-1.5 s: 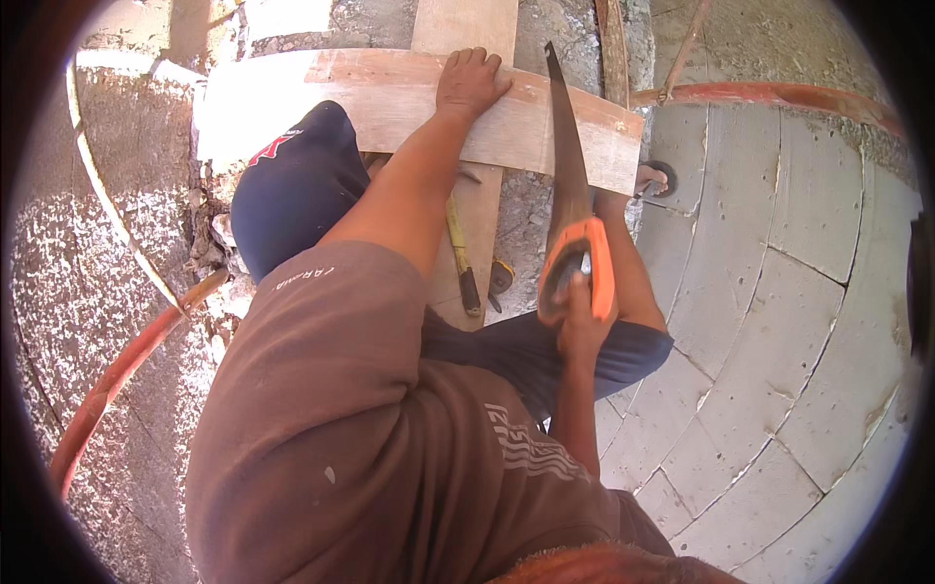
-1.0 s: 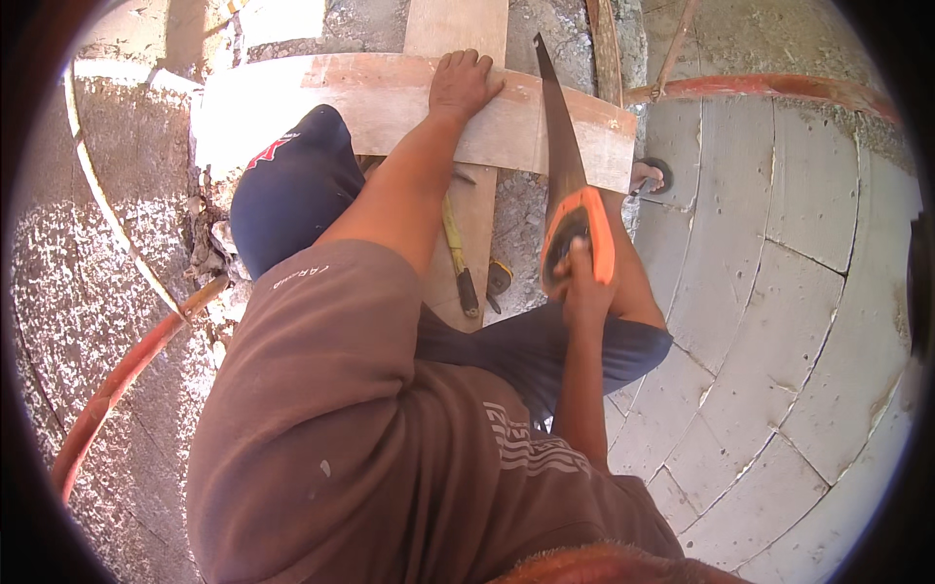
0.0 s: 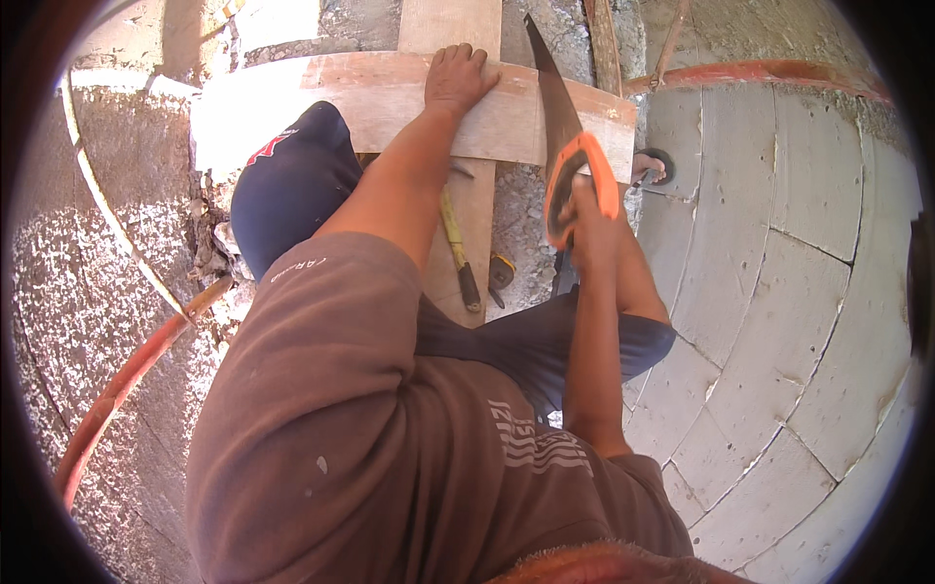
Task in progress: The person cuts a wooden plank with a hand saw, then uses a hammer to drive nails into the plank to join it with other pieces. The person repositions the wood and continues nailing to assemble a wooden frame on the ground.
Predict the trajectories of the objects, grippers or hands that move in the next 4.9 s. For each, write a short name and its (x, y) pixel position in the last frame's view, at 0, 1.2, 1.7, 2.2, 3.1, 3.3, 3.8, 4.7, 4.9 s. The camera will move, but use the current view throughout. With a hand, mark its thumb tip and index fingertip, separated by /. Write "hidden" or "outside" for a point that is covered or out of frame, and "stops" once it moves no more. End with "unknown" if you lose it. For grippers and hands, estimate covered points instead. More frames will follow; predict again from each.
hand saw with orange handle: (567, 146) (565, 259) (567, 251) (568, 235) (564, 118) (571, 271) (570, 258) (568, 155) (576, 265)
right hand: (576, 191)/(573, 188) (569, 340)/(573, 326) (567, 337)/(574, 319) (571, 318)/(576, 303) (569, 153)/(569, 153) (571, 347)/(579, 326) (574, 323)/(579, 306) (572, 203)/(573, 210) (583, 333)/(583, 310)

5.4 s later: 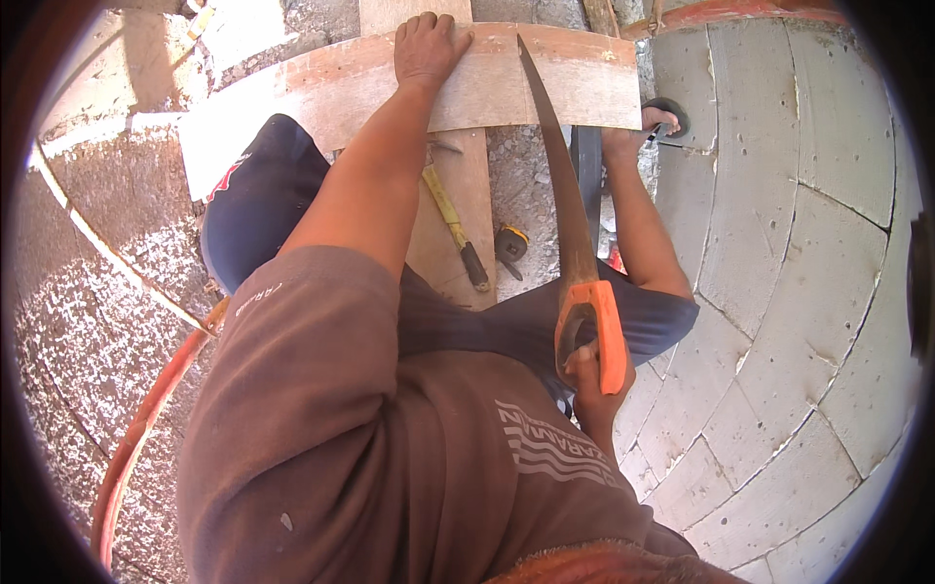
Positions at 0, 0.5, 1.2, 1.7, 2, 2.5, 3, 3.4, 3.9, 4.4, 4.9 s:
hand saw with orange handle: (577, 248) (576, 253) (574, 254) (564, 210) (548, 100) (551, 110) (551, 121) (559, 255) (558, 263) (566, 282) (565, 292)
right hand: (580, 329)/(591, 299) (577, 337)/(594, 298) (563, 327)/(577, 301) (553, 285)/(565, 263) (531, 136)/(547, 137) (530, 159)/(549, 148) (533, 172)/(544, 160) (541, 324)/(559, 302) (543, 330)/(561, 306) (550, 348)/(569, 321) (549, 365)/(564, 352)

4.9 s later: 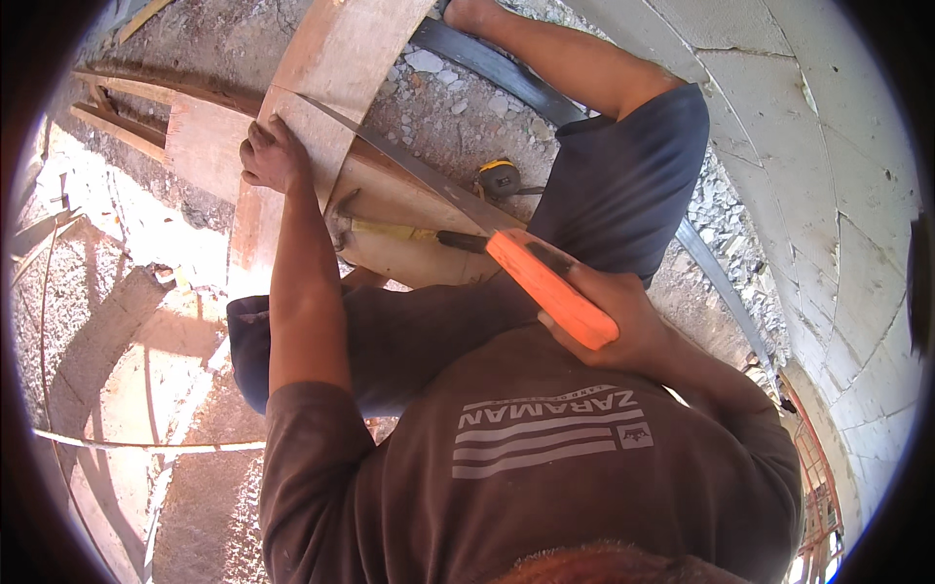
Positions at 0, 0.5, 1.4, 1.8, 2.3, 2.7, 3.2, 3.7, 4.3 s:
hand saw with orange handle: (494, 231) (505, 231) (412, 164) (332, 119) (330, 117) (393, 146) (404, 155) (411, 160) (355, 127)
right hand: (537, 312)/(549, 285) (548, 306)/(543, 265) (452, 223)/(455, 184) (355, 157)/(366, 130) (358, 153)/(368, 125) (424, 192)/(430, 157) (450, 209)/(452, 177) (448, 213)/(448, 177) (367, 160)/(386, 134)

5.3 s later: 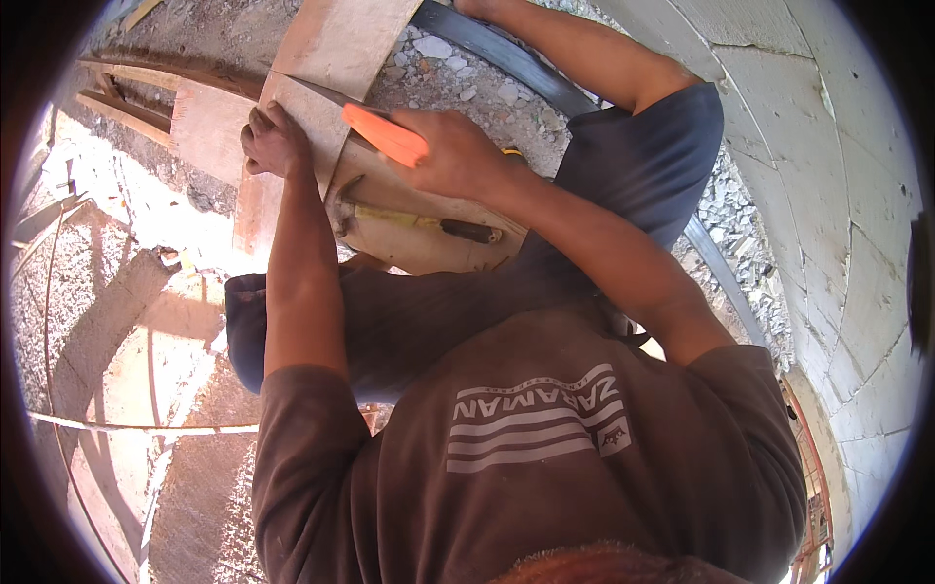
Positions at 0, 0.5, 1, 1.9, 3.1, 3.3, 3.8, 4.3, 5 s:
hand saw with orange handle: (362, 120) (369, 119) (368, 120) (459, 184) (352, 114) (507, 217) (505, 207) (489, 193) (401, 36)
right hand: (388, 163)/(401, 135) (395, 162)/(416, 140) (391, 161)/(409, 136) (497, 252)/(498, 209) (377, 152)/(396, 127) (546, 294)/(547, 251) (541, 278)/(545, 244) (516, 253)/(523, 222) (460, 110)/(472, 95)

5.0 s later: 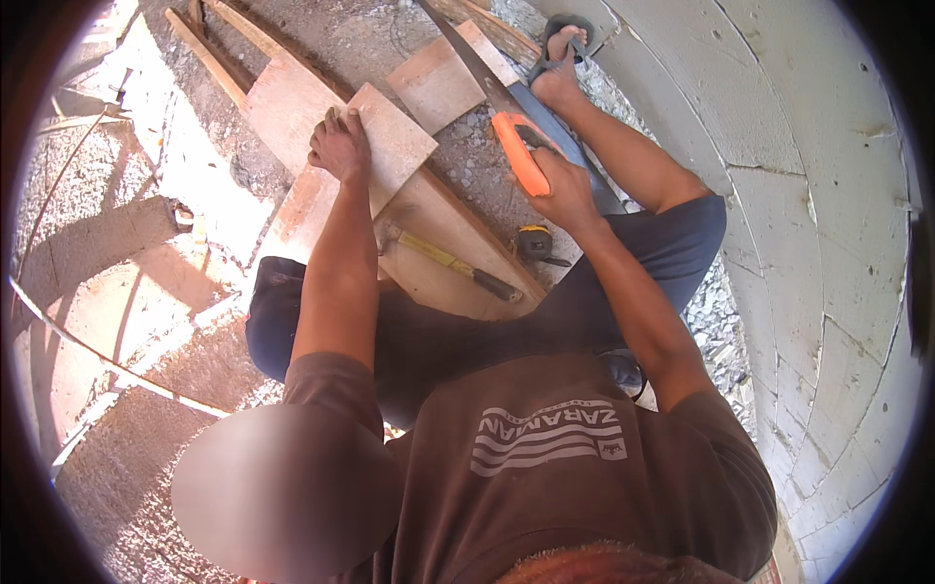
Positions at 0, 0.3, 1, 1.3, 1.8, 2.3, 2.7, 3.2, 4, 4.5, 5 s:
hand saw with orange handle: (497, 99) (482, 100) (461, 152) stops
long plywood board: (324, 197) (334, 208) (242, 212) (261, 190) (299, 188) stops
small square plywood piece: (443, 80) (443, 80) (443, 80) (443, 80) (379, 4) (238, 64) (231, 77) (231, 71) (256, 63) stops
left hand: (353, 112)/(332, 110) (317, 121)/(316, 144) (174, 179)/(185, 178) (205, 148)/(221, 147) (258, 115)/(258, 112) (227, 94)/(241, 86) (228, 111)/(242, 105) (236, 110)/(251, 103) (246, 90)/(251, 96) (249, 100)/(257, 103) (250, 101)/(260, 102)
right hand: (519, 178)/(532, 168) (515, 184)/(518, 173) (518, 208)/(512, 183) (530, 80)/(554, 65) outside (265, 0)/outside (278, 53)/(288, 47) (287, 52)/(303, 46) (293, 40)/(299, 28) (293, 44)/(299, 37) (295, 42)/(301, 38)

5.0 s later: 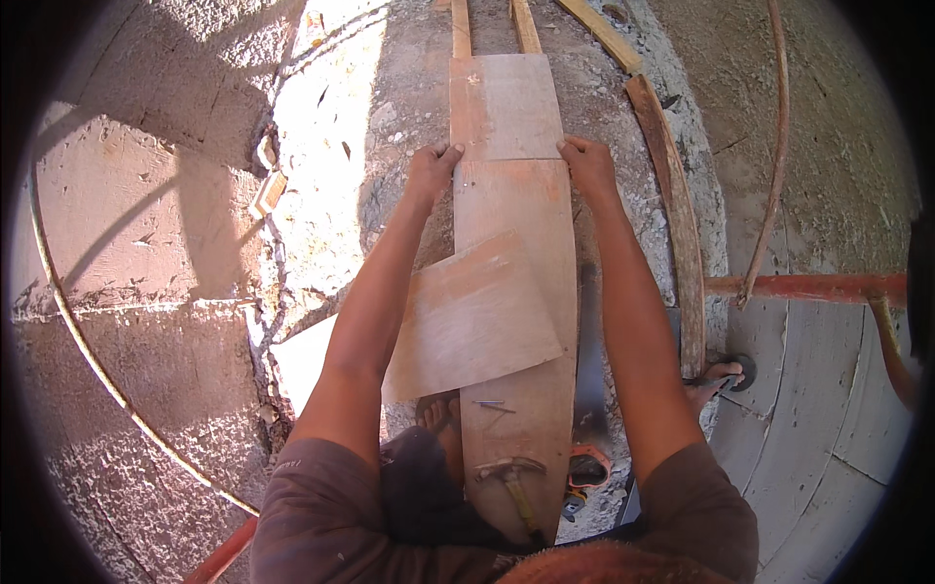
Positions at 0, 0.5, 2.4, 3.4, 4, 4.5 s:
claw hammer with yellow handle: (519, 499) (519, 499) (519, 499) (519, 499) (524, 448) (629, 520)
small metal nails: (495, 407) (495, 407) (495, 407) (500, 376) (531, 397) (516, 398)
left hand: (461, 147)/(464, 156) (447, 194)/(442, 192) unknown
right hand: (558, 144)/(561, 141) (616, 317)/(616, 299) unknown

